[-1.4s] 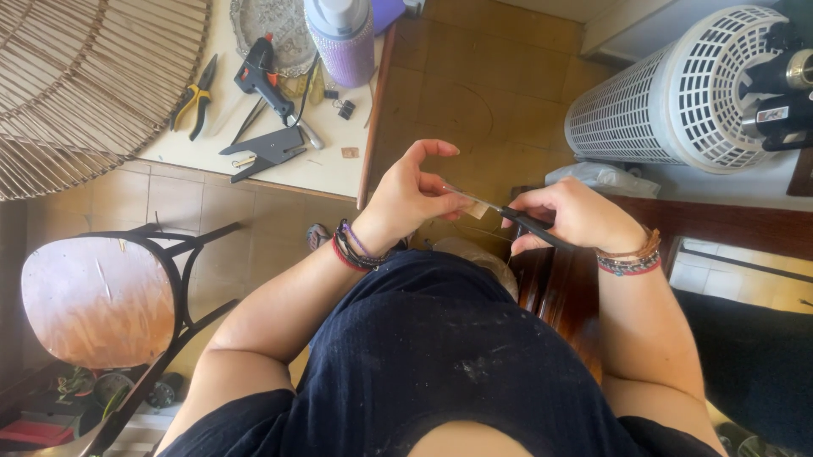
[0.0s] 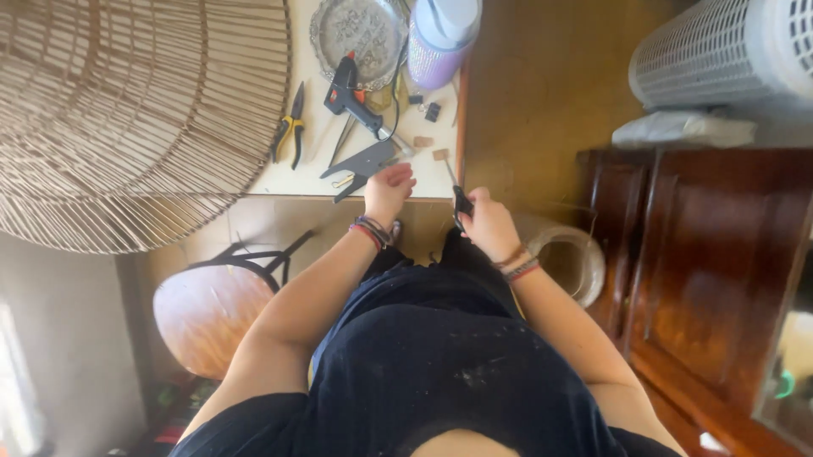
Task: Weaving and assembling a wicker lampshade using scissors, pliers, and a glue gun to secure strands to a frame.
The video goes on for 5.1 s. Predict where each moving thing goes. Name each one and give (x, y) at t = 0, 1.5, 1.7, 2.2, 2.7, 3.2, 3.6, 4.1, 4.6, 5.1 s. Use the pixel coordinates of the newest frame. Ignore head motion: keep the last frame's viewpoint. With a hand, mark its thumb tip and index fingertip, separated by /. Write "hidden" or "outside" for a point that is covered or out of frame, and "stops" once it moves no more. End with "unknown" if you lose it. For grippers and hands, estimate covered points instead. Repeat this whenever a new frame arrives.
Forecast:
black-handled scissors: (457, 190) hidden hidden (418, 223) stops
long tan wicker strand: hidden (581, 278) (593, 283) (537, 332) (503, 455) (456, 442) (443, 439) (443, 440) (434, 396) (430, 383)
left hand: (413, 182)/(407, 167) (592, 290)/(594, 287) (605, 307)/(618, 291) (445, 298)/(440, 298) outside/(503, 438) (436, 425)/(447, 405) (432, 429)/(446, 401) (431, 435)/(442, 417) (361, 348)/(379, 334) (340, 320)/(331, 322)
right hand: (462, 213)/(473, 201) (581, 289)/(575, 289) (599, 292)/(594, 291) (651, 386)/(647, 383) outside/(523, 454) outside (462, 447)/(463, 442) outside/(458, 456) outside outside

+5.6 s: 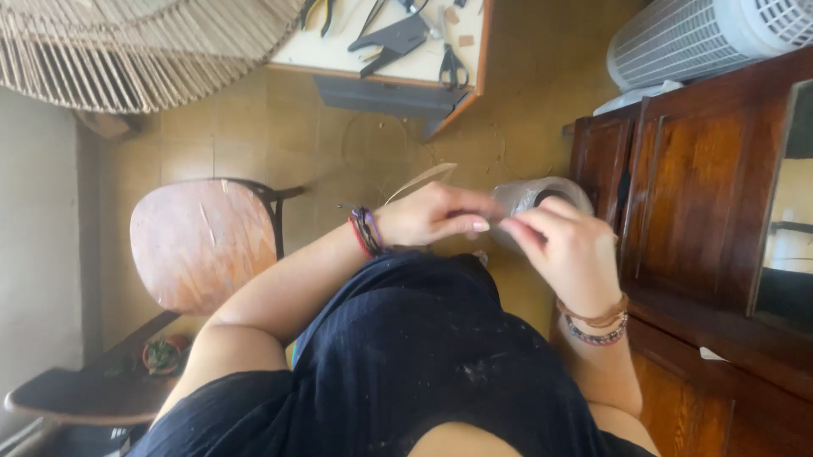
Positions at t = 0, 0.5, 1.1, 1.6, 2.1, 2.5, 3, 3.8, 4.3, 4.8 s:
black-handled scissors: (450, 58) (450, 58) (450, 58) (450, 58) (450, 58) (450, 58) (450, 58) (490, 14) (542, 136) (534, 182)
long tan wicker strand: (495, 223) (497, 217) (464, 191) (467, 159) (458, 187) (429, 116) (437, 101) (412, 98) (433, 110) (484, 114)
left hand: (492, 227)/(499, 225) (482, 218)/(481, 213) (368, 175)/(356, 178) (395, 161)/(399, 150) (410, 156)/(416, 139) (347, 138)/(338, 132) (428, 101)/(423, 113) (407, 100)/(404, 109) (404, 115)/(419, 116) (511, 169)/(512, 151)
right hand: (508, 221)/(516, 224) (520, 224)/(525, 228) (563, 224)/(570, 229) (543, 217)/(550, 221) (509, 199)/(514, 202) (514, 164)/(520, 170) (458, 80)/(466, 66) (487, 62)/(493, 37) (538, 161)/(510, 154) (497, 222)/(506, 194)

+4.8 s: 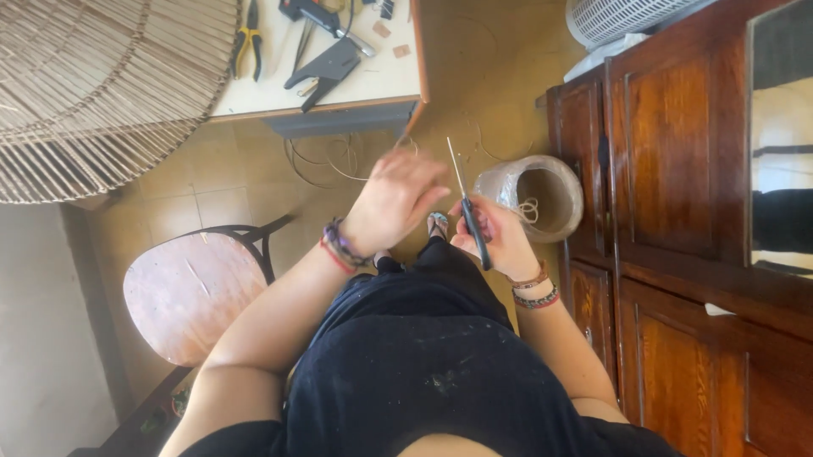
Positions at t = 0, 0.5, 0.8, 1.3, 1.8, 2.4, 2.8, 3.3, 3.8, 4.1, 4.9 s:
black-handled scissors: (466, 204) (600, 209) (630, 191) (720, 162) (710, 172) (674, 137) (469, 107) (380, 77) stops
long tan wicker strand: (406, 142) (545, 182) (629, 171) (670, 155) (711, 156) (676, 113) (474, 78) (259, 55) (179, 23) (132, 5) (50, 14)
yellow and black pliers: (250, 34) (250, 34) (250, 34) (250, 34) (250, 34) (250, 34) (250, 34) (250, 34) (250, 34) (251, 33) outside
left hand: (445, 191)/(444, 171) (526, 182)/(526, 195) (610, 176)/(616, 184) (643, 159)/(652, 175) (689, 156)/(697, 157) (651, 126)/(657, 126) (474, 101)/(482, 101) (263, 82)/(277, 81) (188, 49)/(201, 45) (145, 30)/(156, 23) (51, 30)/(69, 23)
right hand: (450, 241)/(455, 210) (574, 238)/(570, 218) (604, 227)/(605, 200) (695, 189)/(676, 171) (694, 205)/(674, 184) (652, 175)/(645, 149) (485, 137)/(482, 112) (392, 100)/(396, 86) (272, 72)/(281, 64) (251, 53)/(265, 63) outside

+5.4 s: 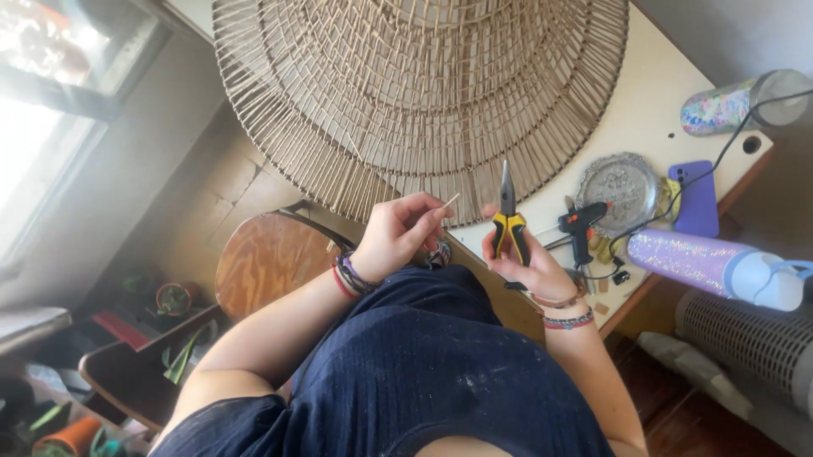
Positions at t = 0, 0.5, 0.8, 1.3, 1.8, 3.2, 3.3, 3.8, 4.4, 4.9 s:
long tan wicker strand: (450, 202) (396, 188) (383, 188) (367, 191) (361, 192) (333, 160) (333, 158) (334, 158) (352, 163) (500, 211)
yellow and black pliers: (508, 217) (452, 217) (432, 211) (413, 206) (410, 206) (391, 165) (393, 169) (393, 170) (416, 195) (517, 230)
left hand: (439, 211)/(447, 218) (385, 196)/(394, 195) (373, 195)/(378, 194) (355, 194)/(361, 197) (350, 196)/(358, 195) (357, 166)/(357, 165) (357, 166)/(357, 166) (356, 165)/(356, 165) (356, 174)/(362, 182) (500, 204)/(499, 231)
right hand: (486, 262)/(483, 240) (461, 244)/(453, 203) (448, 224)/(438, 201) (435, 223)/(422, 200) (428, 219)/(417, 205) (407, 179)/(403, 173) (407, 183)/(406, 179) (408, 184)/(405, 177) (427, 215)/(427, 193) (493, 232)/(505, 246)

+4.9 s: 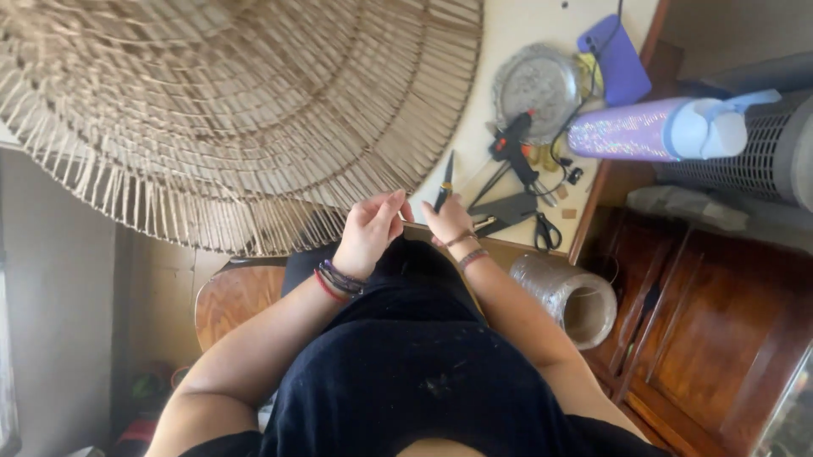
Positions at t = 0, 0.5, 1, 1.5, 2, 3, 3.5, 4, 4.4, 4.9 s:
long tan wicker strand: (401, 198) (408, 179) (389, 183) (346, 251) (253, 258) (260, 256) (266, 257) (256, 245) (272, 271) (311, 305)
black and orange glue gun: (511, 140) (511, 140) (530, 137) (509, 243) (329, 299) (308, 283) (313, 283) (310, 286) (319, 267) (327, 275)
left hand: (397, 191)/(411, 218) (403, 181)/(426, 189) (384, 190)/(407, 188) (340, 262)/(357, 264) (253, 273)/(253, 270) (261, 269)/(263, 262) (265, 269)/(268, 261) (260, 256)/(264, 252) (277, 299)/(272, 269) (304, 295)/(296, 293)
right hand: (422, 201)/(444, 206) (515, 175)/(534, 158) (522, 149)/(537, 155) (500, 256)/(517, 249) (333, 312)/(346, 297) (313, 290)/(323, 278) (318, 290)/(327, 277) (316, 294)/(325, 278) (307, 271)/(330, 246) (337, 273)/(345, 276)

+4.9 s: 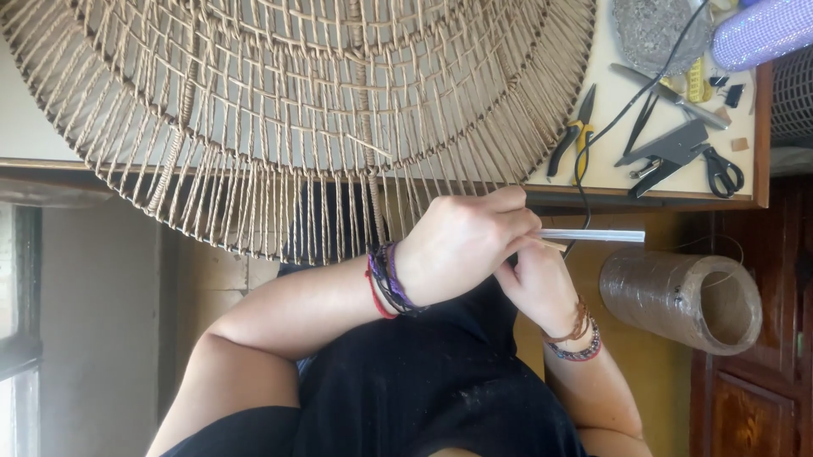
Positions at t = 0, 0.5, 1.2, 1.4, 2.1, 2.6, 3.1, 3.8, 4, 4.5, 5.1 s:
long tan wicker strand: (551, 245) (448, 170) (460, 192) (460, 191) (460, 193) (464, 195) (467, 181) (488, 165) (470, 165) (447, 179) (413, 161)
black and orange glue gun: (537, 215) (572, 211) (543, 215) (543, 215) (540, 215) (546, 208) (603, 163) (651, 68) (643, 67) stops
left hand: (533, 233)/(517, 235) (438, 190)/(458, 179) (453, 213)/(454, 194) (454, 213)/(454, 194) (454, 212)/(454, 194) (459, 216)/(458, 198) (466, 204)/(468, 186) (497, 187)/(498, 175) (490, 183)/(486, 174) (388, 165)/(415, 166) (364, 148)/(404, 151)
right hand: (494, 252)/(504, 256) (567, 229)/(582, 197) (540, 230)/(554, 205) (540, 231)/(556, 206) (538, 232)/(551, 208) (543, 224)/(560, 202) (598, 177)/(640, 158) (654, 105)/(678, 52) (516, 192)/(524, 159) (473, 179)/(468, 181) (438, 169)/(449, 185)

